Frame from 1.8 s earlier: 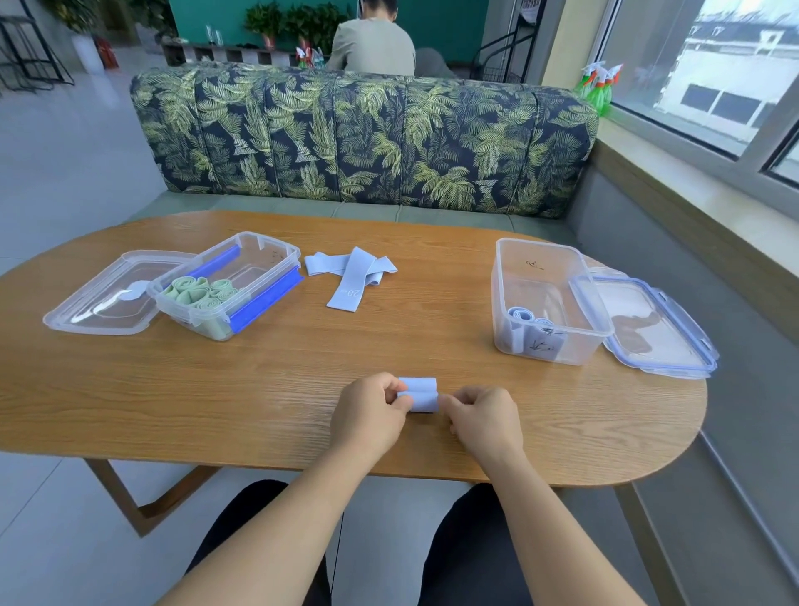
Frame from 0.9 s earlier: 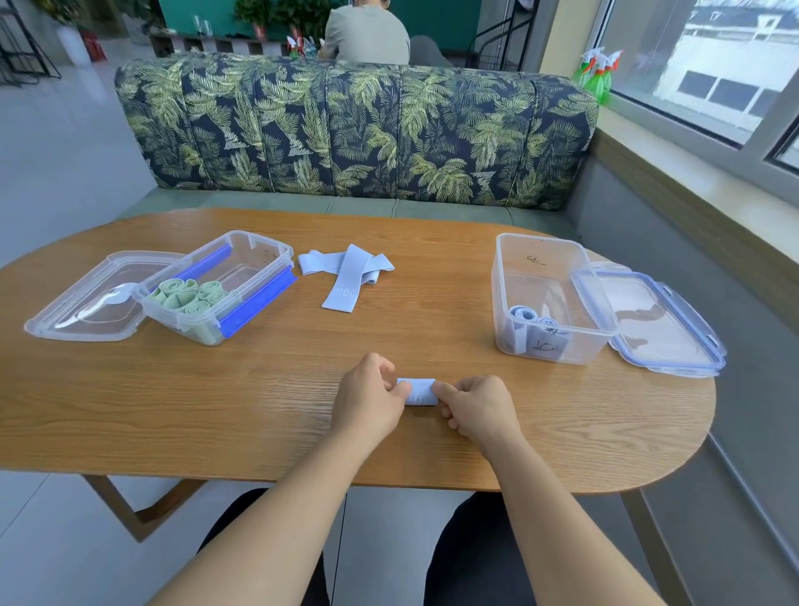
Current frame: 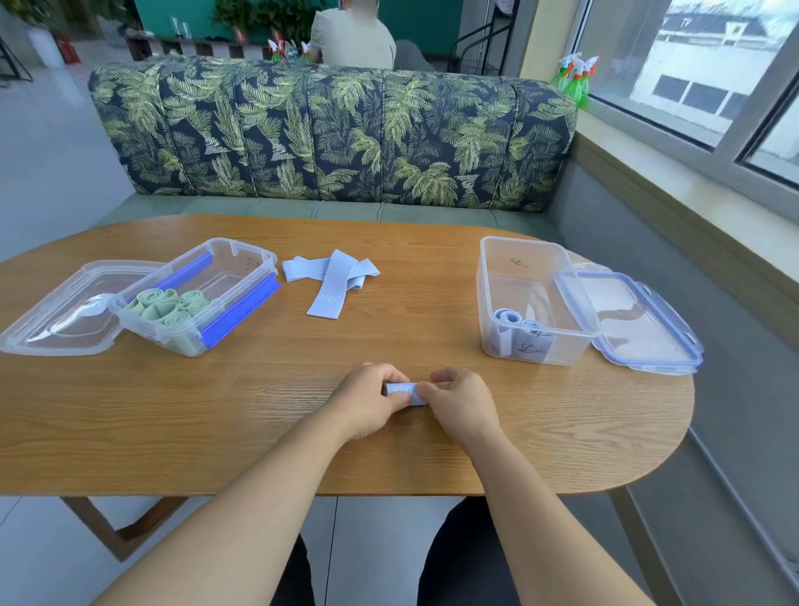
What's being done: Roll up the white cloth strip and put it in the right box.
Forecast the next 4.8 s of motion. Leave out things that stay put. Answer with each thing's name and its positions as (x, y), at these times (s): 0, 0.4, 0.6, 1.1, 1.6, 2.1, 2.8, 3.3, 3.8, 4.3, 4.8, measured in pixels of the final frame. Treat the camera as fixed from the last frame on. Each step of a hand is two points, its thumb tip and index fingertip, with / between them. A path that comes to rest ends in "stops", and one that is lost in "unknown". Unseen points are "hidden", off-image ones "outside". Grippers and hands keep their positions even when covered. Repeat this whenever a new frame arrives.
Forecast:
white cloth strip: (404, 394) (445, 364) (465, 361) (544, 292) (566, 343) (559, 350) (556, 353) (553, 354) (551, 353) (556, 351) (557, 349)
left hand: (409, 391)/(412, 387) (440, 361)/(452, 363) (461, 357)/(473, 361) (539, 287)/(545, 285) (548, 330)/(547, 308) (541, 329)/(542, 311) (556, 331)/(562, 325) (554, 331)/(571, 322) (548, 331)/(566, 323) (552, 330)/(569, 323) (553, 315)/(572, 313)
right hand: (419, 383)/(428, 376) (463, 363)/(455, 348) (481, 357)/(478, 339) (561, 285)/(552, 275) (570, 316)/(586, 304) (558, 331)/(567, 324) (560, 325)/(551, 315) (555, 322)/(549, 312) (555, 325)/(556, 315) (561, 324)/(559, 319) (563, 314)/(557, 314)

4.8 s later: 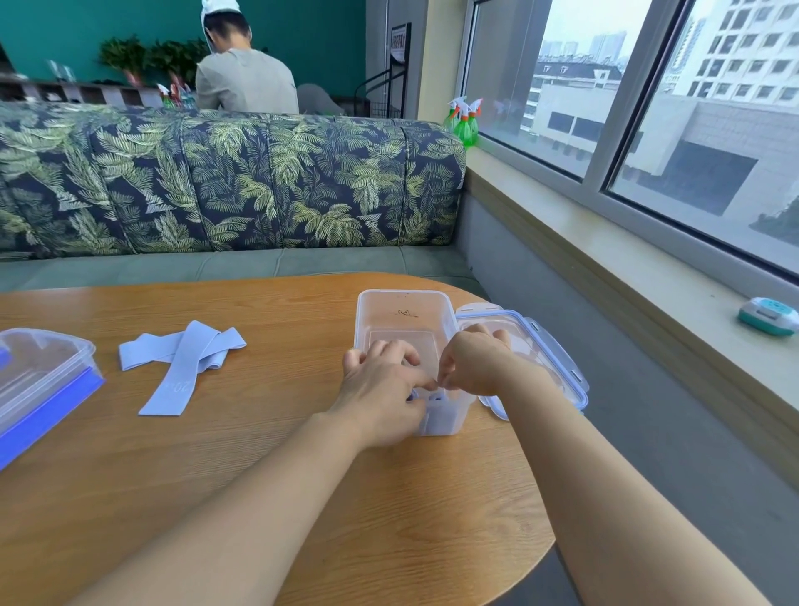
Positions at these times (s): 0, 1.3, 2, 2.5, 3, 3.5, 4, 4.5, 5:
white cloth strip: (184, 367) (184, 367) (173, 390) (97, 433) (161, 463) (212, 457) (216, 460) (203, 471) (207, 468)
left hand: (422, 384)/(444, 377) (150, 507)/(137, 428) (146, 504)/(129, 428) (142, 479)/(118, 421) (171, 486)/(184, 479) (208, 503)/(207, 462) (200, 489)/(211, 437) (179, 550)/(182, 547) (201, 574)/(198, 567)
right hand: (441, 375)/(437, 374) (178, 403)/(177, 400) (189, 426)/(196, 431) (115, 407)/(120, 416) (157, 296)/(135, 308) (237, 337)/(224, 343) (255, 359)/(253, 334) (238, 526)/(224, 515) (226, 552)/(226, 547)

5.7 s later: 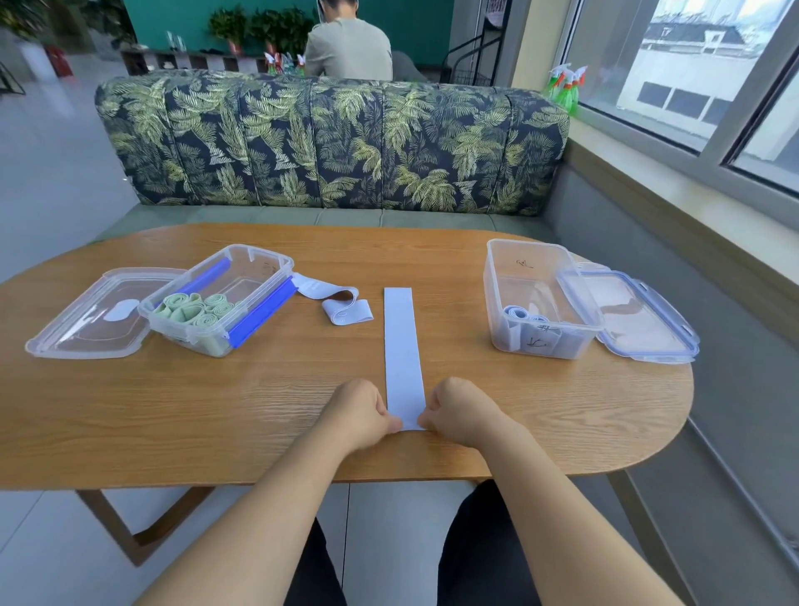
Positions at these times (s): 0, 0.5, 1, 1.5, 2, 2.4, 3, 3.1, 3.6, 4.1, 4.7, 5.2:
left hand: (397, 423)/(374, 424) (400, 420)/(407, 422) (409, 421)/(413, 423) (408, 423)/(411, 423) (406, 420)/(409, 427) (403, 413)/(398, 424) (410, 417)/(407, 421) (409, 413)/(408, 419) (407, 418)/(408, 411) (406, 416)/(403, 417) stops
right hand: (425, 417)/(442, 416) (421, 422)/(436, 413) (426, 421)/(433, 421) (418, 429)/(416, 422) (422, 428)/(419, 429) (422, 419)/(433, 424) (421, 417)/(431, 419) (426, 415)/(427, 414) (420, 415)/(415, 413) (419, 412)/(416, 413) (422, 419)/(424, 428) (424, 415)/(422, 417)

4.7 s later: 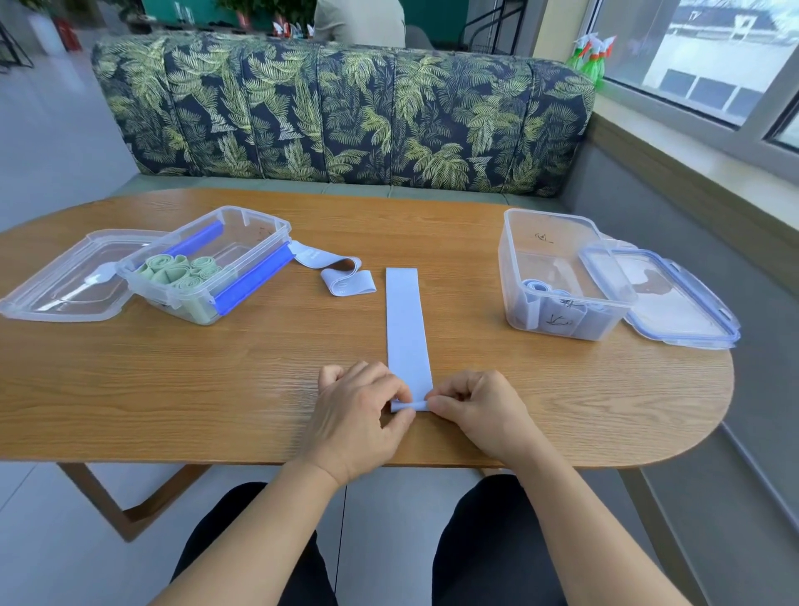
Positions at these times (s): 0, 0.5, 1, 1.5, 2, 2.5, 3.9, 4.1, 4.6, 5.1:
left hand: (413, 406)/(405, 407) (411, 397)/(406, 403) (409, 389)/(416, 388) (402, 393)/(411, 382) (404, 382)/(408, 376) (396, 396)/(400, 389) (393, 388)/(403, 379) (394, 380)/(402, 375) (386, 390)/(396, 374) (385, 373)/(394, 367)
right hand: (426, 399)/(428, 408) (429, 394)/(427, 396) (440, 379)/(434, 378) (424, 385)/(420, 382) (431, 379)/(424, 373) (433, 385)/(425, 383) (424, 381)/(415, 382) (437, 375)/(428, 368) (427, 375)/(418, 369) (423, 371)/(417, 363)

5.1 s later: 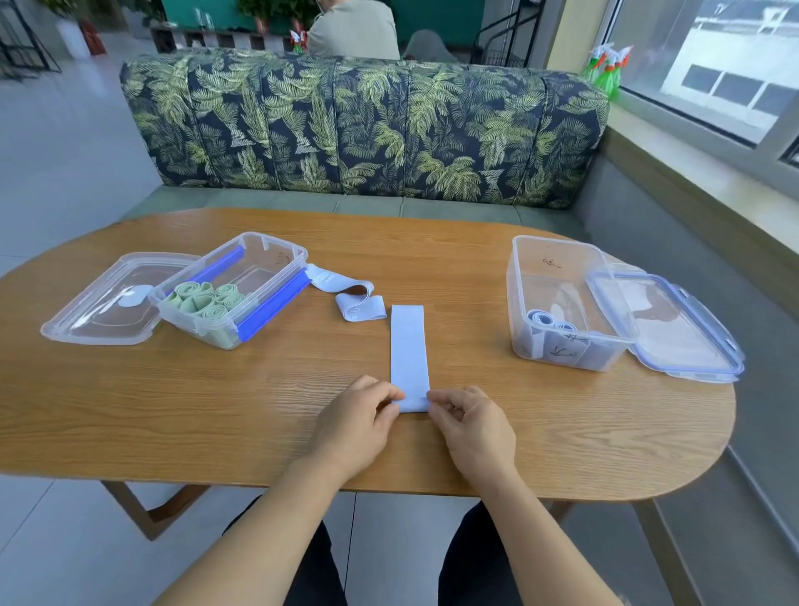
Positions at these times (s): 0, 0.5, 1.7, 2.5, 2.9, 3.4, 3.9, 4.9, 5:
white cloth strip: (409, 360) (410, 357) (411, 387) (410, 385) (410, 382) (410, 377) (406, 376) (408, 389) (409, 387)
left hand: (395, 401)/(403, 395) (399, 397)/(408, 388) (401, 429)/(409, 415) (410, 419)/(418, 409) (410, 415)/(415, 397) (408, 409)/(415, 395) (408, 412)/(413, 392) (403, 420)/(409, 404) (404, 416)/(409, 402)
right hand: (431, 401)/(425, 392) (434, 391)/(427, 385) (434, 419)/(425, 409) (435, 415)/(426, 402) (430, 414)/(423, 405) (436, 403)/(427, 393) (434, 397)/(421, 393) (433, 413)/(427, 423) (434, 409)/(428, 420)

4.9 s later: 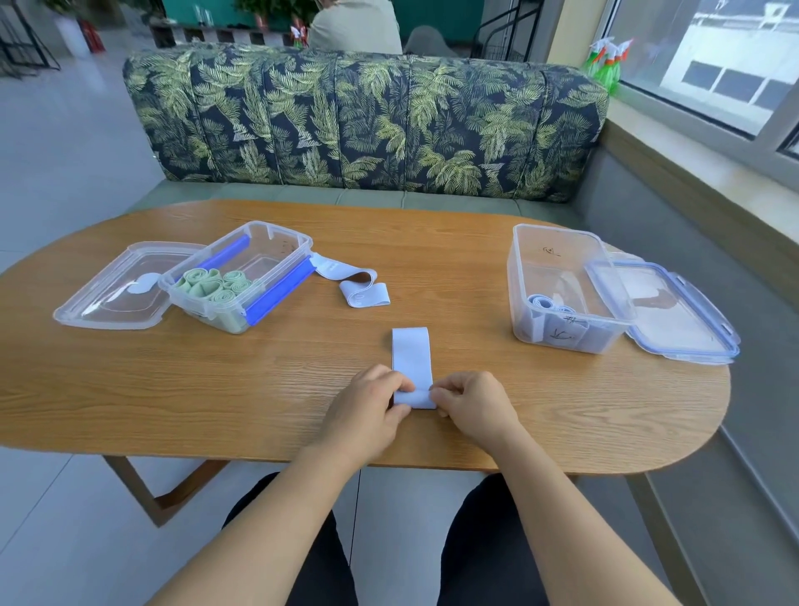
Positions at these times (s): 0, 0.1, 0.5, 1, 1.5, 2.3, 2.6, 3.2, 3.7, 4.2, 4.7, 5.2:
white cloth strip: (412, 370) (413, 368) (411, 364) (412, 360) (412, 357) (410, 349) (411, 347) (411, 343) (410, 338) stops
left hand: (407, 399)/(412, 384) (408, 395)/(413, 382) (405, 395)/(409, 374) (402, 377)/(405, 366) (398, 377)/(406, 364) (395, 360)/(400, 349) (394, 352)/(398, 341) (393, 343)/(390, 338) (394, 342)/(390, 337) (397, 335)/(391, 335) (403, 325)/(394, 315) (412, 329)/(400, 326)
right hand: (436, 393)/(431, 402) (437, 389)/(432, 399) (430, 384)/(422, 376) (431, 376)/(430, 369) (429, 365)/(437, 381) (429, 350)/(436, 374) (430, 352)/(432, 366) (427, 339)/(434, 360) (426, 329)/(432, 351) (426, 324)/(430, 346) (424, 315)/(433, 340) (423, 315)/(435, 339)

